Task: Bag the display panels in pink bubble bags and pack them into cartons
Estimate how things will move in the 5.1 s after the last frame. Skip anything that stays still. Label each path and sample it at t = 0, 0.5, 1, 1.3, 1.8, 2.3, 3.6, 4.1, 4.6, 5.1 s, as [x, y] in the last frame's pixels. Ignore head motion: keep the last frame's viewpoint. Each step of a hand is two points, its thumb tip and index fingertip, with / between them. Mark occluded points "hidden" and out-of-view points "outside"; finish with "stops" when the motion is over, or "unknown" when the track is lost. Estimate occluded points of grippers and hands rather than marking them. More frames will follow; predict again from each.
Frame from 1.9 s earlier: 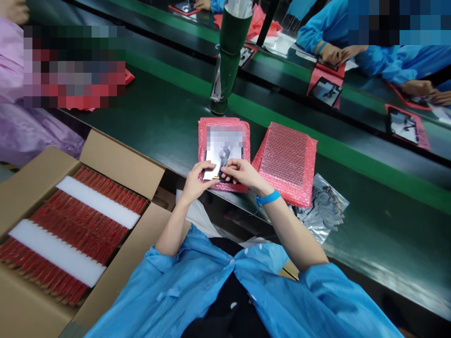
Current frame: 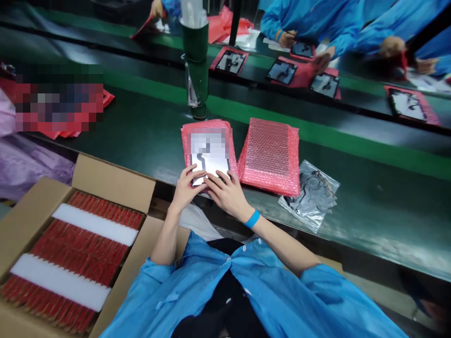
pink bubble bag: [271, 154] [272, 156] [262, 185] [257, 123] [210, 153] [212, 160] stops
display panel: hidden [270, 151] [260, 177] [258, 174] [348, 206] [213, 155] stops
left hand: [206, 183]/[205, 173] [226, 188]/[221, 176] unknown
right hand: [210, 192]/[202, 181] [277, 186]/[267, 177] [293, 236]/[306, 219] [282, 216]/[272, 198] [355, 231]/[353, 226] [203, 192]/[209, 166] [302, 199]/[311, 193] [303, 195]/[306, 188] [303, 200]/[308, 187] [327, 185]/[324, 176]

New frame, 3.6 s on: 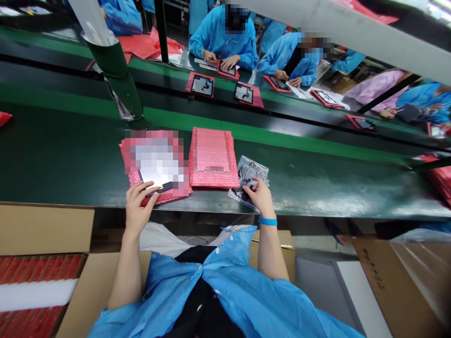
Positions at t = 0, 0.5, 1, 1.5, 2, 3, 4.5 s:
black flex cable: hidden hidden hidden [249, 176] [220, 168] [194, 166] [137, 170]
right hand: [244, 187]/[250, 180] [245, 183]/[246, 177] [245, 187]/[247, 176] [253, 171]/[252, 164] [222, 176]/[230, 183] [184, 180]/[188, 181] [148, 190]/[162, 181]

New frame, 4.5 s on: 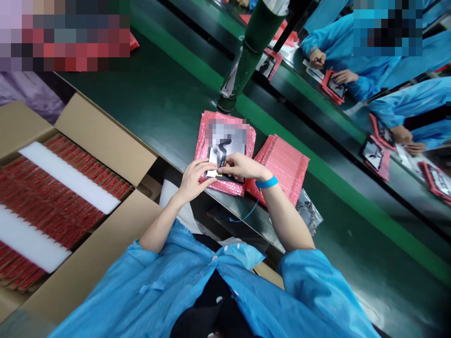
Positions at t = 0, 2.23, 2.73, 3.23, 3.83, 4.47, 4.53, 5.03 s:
black flex cable: [223, 154] [248, 164] hidden hidden hidden hidden hidden hidden
pink bubble bag: [280, 169] [268, 208] [312, 130] [228, 152] stops
display panel: hidden [256, 206] [254, 179] [267, 238] [232, 150] stops
right hand: [214, 174]/[226, 172] [262, 250]/[275, 241] [278, 234]/[263, 217] [294, 264]/[291, 260] [240, 184]/[233, 189] [297, 238]/[296, 232] [292, 234]/[292, 228] [292, 229]/[289, 228]

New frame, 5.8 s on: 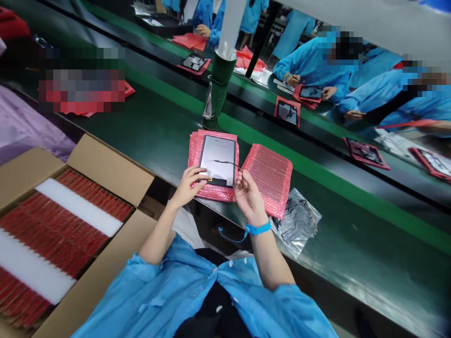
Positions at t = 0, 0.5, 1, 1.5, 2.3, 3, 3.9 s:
black flex cable: [228, 164] [216, 180] [210, 178] [210, 160] stops
right hand: [243, 172]/[245, 171] [222, 177]/[224, 174] [217, 189]/[218, 187] [206, 173]/[214, 177] [208, 173]/[213, 179] [208, 175]/[213, 180] [211, 190]/[208, 181]

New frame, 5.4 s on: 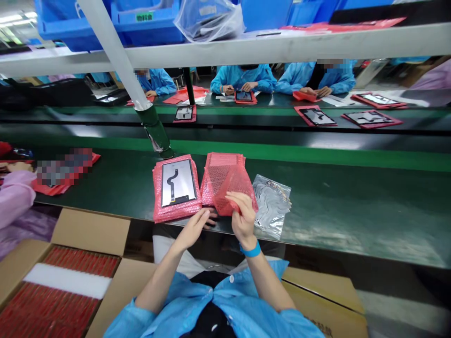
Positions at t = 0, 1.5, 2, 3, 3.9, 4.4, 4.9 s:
pink bubble bag: [229, 184] [177, 185] [172, 186] stops
display panel: [225, 180] [223, 179] [179, 179] [176, 182] stops
black flex cable: hidden hidden hidden [279, 220] [167, 183] [161, 184] [161, 183]
left hand: [210, 209]/[215, 211] [177, 190]/[174, 177] [170, 206]/[174, 200] [171, 206]/[172, 204] [171, 204]/[170, 199] stops
right hand: [233, 204]/[223, 199] [232, 190]/[231, 187] [191, 210]/[189, 197] [292, 225]/[285, 222] [164, 195]/[177, 194] [164, 199]/[176, 197] [166, 199]/[175, 198]

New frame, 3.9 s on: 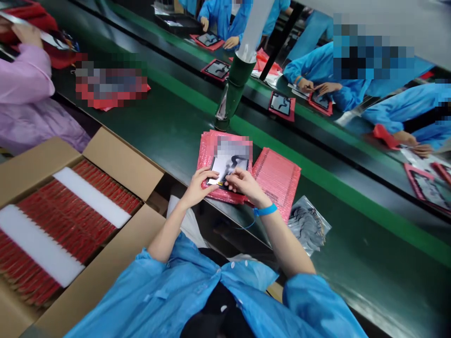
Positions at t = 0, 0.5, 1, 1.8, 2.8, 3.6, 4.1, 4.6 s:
black flex cable: [233, 166] [224, 163] [224, 162] [226, 165] [230, 169] [230, 169] hidden hidden
pink bubble bag: [276, 182] [276, 182] [276, 182] [276, 182] [277, 183] [258, 185] [259, 147] [228, 167]
display panel: hidden hidden hidden hidden [283, 182] [268, 182] [264, 189] [297, 232]
left hand: [217, 185]/[217, 179] [217, 185]/[217, 178] [217, 185]/[217, 179] [216, 185]/[221, 177] [219, 187]/[221, 177] [258, 191]/[261, 192] [256, 146]/[268, 158] [227, 151]/[221, 142]
right hand: [223, 177]/[230, 179] [217, 179]/[227, 181] [218, 180]/[225, 183] [221, 194]/[218, 184] [271, 207]/[267, 199] [285, 244]/[295, 229] [275, 228]/[262, 227] [313, 262]/[309, 270]

